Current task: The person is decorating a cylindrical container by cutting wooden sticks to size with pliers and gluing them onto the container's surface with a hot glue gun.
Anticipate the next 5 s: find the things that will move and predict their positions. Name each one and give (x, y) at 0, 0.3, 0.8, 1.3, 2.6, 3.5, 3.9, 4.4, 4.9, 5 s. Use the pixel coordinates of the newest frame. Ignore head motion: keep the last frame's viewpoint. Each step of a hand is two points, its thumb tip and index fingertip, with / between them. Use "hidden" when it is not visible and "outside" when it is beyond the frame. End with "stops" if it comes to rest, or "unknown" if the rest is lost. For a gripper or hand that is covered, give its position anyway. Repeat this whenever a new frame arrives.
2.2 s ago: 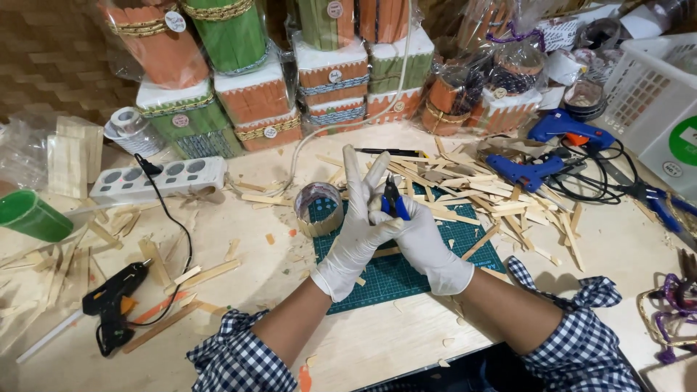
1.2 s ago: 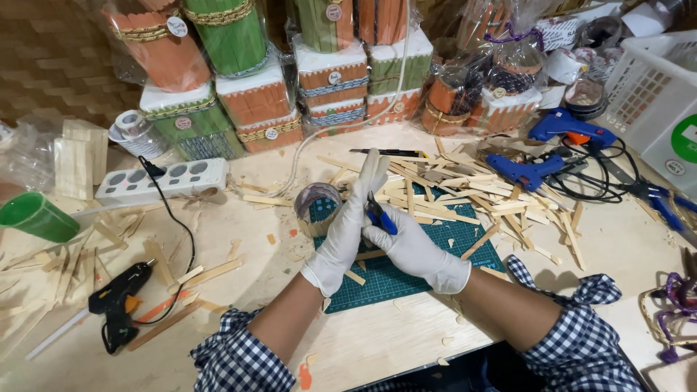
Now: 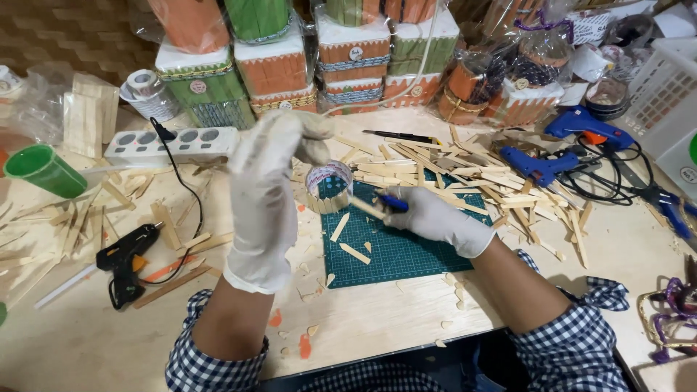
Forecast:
blue-handled cutting pliers: (392, 201) (400, 182) (404, 183) (401, 190) (375, 209) (380, 214) (382, 217) (385, 219) (378, 215) (377, 214)
wooden craft stick: (365, 207) (387, 188) (382, 186) (353, 199) (337, 206) (338, 207) (340, 209) stops
left hand: (292, 143)/(328, 132) (355, 192)/(356, 182) (375, 221)/(373, 220) (336, 200)/(339, 197) (350, 201)/(360, 201) (352, 204)/(358, 195) (353, 207)/(359, 197) stops
right hand: (383, 225)/(381, 213) (381, 205)/(385, 203) (379, 201)/(384, 193) (380, 212)/(382, 195) (374, 211)/(378, 213) (372, 214)/(369, 208) (372, 216)/(375, 219) (371, 214)/(376, 219) (372, 214)/(367, 212) (371, 214)/(366, 211)

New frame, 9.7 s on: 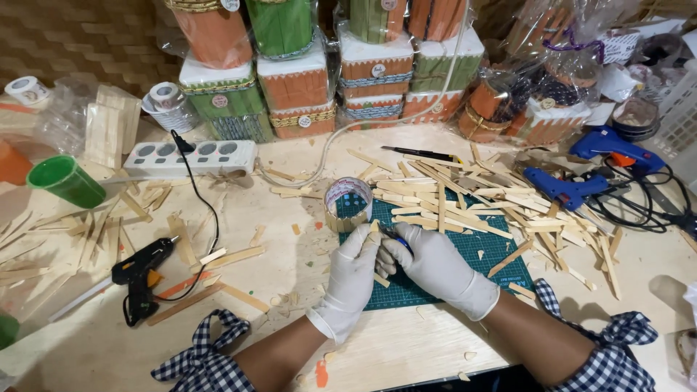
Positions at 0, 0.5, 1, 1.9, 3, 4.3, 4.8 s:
blue-handled cutting pliers: (399, 240) (403, 247) (399, 241) (401, 243) (396, 238) (400, 241) (410, 224)
left hand: (383, 238)/(384, 229) (384, 239)/(390, 239) (378, 235)/(389, 243) (386, 240)/(387, 231) (382, 237)/(387, 230) (388, 238)/(390, 232) (377, 238)/(390, 236)
right hand: (387, 242)/(394, 243) (387, 243)/(398, 250) (387, 240)/(390, 237) (388, 242)/(392, 244) (388, 240)/(389, 242) (390, 235)/(393, 246) (406, 218)/(400, 240)

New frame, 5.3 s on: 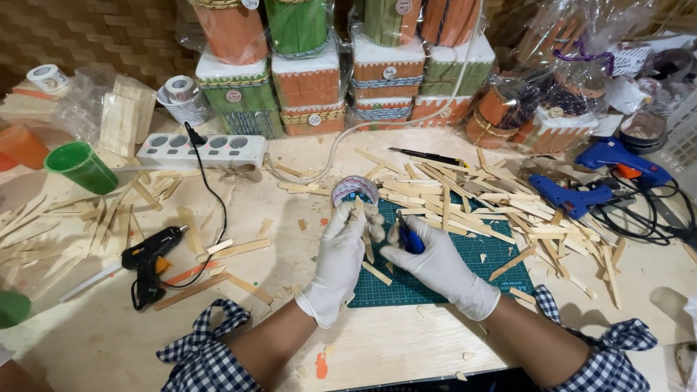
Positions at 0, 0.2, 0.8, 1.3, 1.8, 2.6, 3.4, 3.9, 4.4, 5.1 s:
blue-handled cutting pliers: (408, 235) (407, 238) (446, 201) (432, 217) (434, 214) (423, 227) (444, 209) (453, 201) (407, 244) (373, 234)
wooden craft stick: (365, 230) (372, 226) (383, 210) (386, 233) (381, 235) (379, 246) (383, 235) (387, 225) (354, 201) (336, 194)
left hand: (361, 208)/(377, 210) (368, 204)/(376, 201) (370, 213)/(367, 202) (373, 214)/(376, 204) (369, 222)/(362, 210) (370, 243)/(364, 235) (345, 205)/(360, 208) (381, 242)/(385, 225) (343, 207)/(348, 207) (329, 206)/(324, 208)
right hand: (378, 247)/(388, 240) (377, 247)/(383, 239) (410, 213)/(421, 203) (395, 232)/(406, 217) (395, 230)/(404, 215) (395, 239)/(397, 228) (405, 228)/(415, 212) (414, 220)/(423, 205) (404, 239)/(393, 231) (362, 239)/(366, 235)

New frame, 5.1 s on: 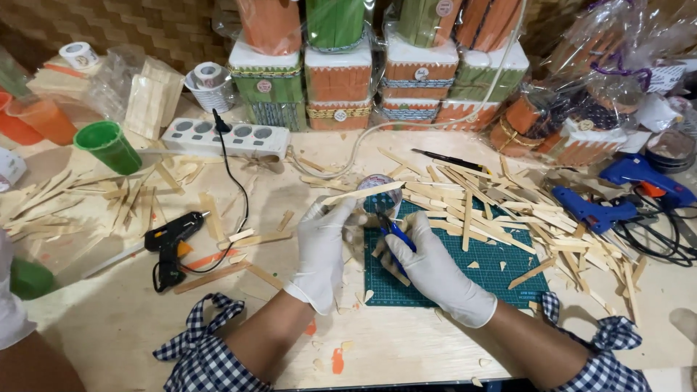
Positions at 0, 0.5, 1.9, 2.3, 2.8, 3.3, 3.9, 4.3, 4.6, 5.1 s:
blue-handled cutting pliers: (396, 235) (403, 236) (406, 237) (403, 234) (407, 233) (403, 245) (409, 236) (422, 225) (423, 227) (422, 232)
wooden craft stick: (364, 193) (378, 202) (384, 205) (387, 207) (388, 209) (356, 190) (383, 219) (401, 222) (397, 221) (385, 193)
left hand: (355, 204)/(351, 205) (368, 210)/(367, 209) (376, 213)/(374, 209) (378, 213)/(379, 213) (381, 217)/(378, 221) (353, 200)/(349, 199) (383, 215)/(385, 200) (392, 219)/(394, 208) (396, 226)/(395, 221) (370, 210)/(374, 208)
right hand: (385, 239)/(389, 236) (396, 239)/(398, 235) (399, 231)/(395, 230) (403, 230)/(398, 240) (404, 228)/(401, 237) (390, 243)/(392, 233) (379, 256)/(384, 240) (383, 243)/(397, 232) (391, 240)/(398, 227) (410, 232)/(422, 228)

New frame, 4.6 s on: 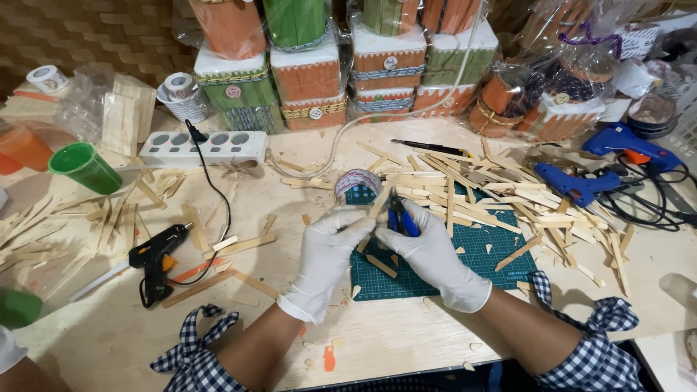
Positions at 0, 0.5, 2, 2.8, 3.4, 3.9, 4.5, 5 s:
wooden craft stick: (374, 213) (360, 186) (370, 199) stops
left hand: (372, 218)/(372, 213) (347, 205)/(351, 202) (358, 214)/(365, 209) stops
right hand: (369, 233)/(376, 219) (389, 223)/(401, 218) (383, 225)/(380, 219) (383, 228)/(379, 222) (387, 229)/(386, 229) (388, 224)/(393, 232) (384, 224)/(387, 230) (386, 226)/(378, 232)

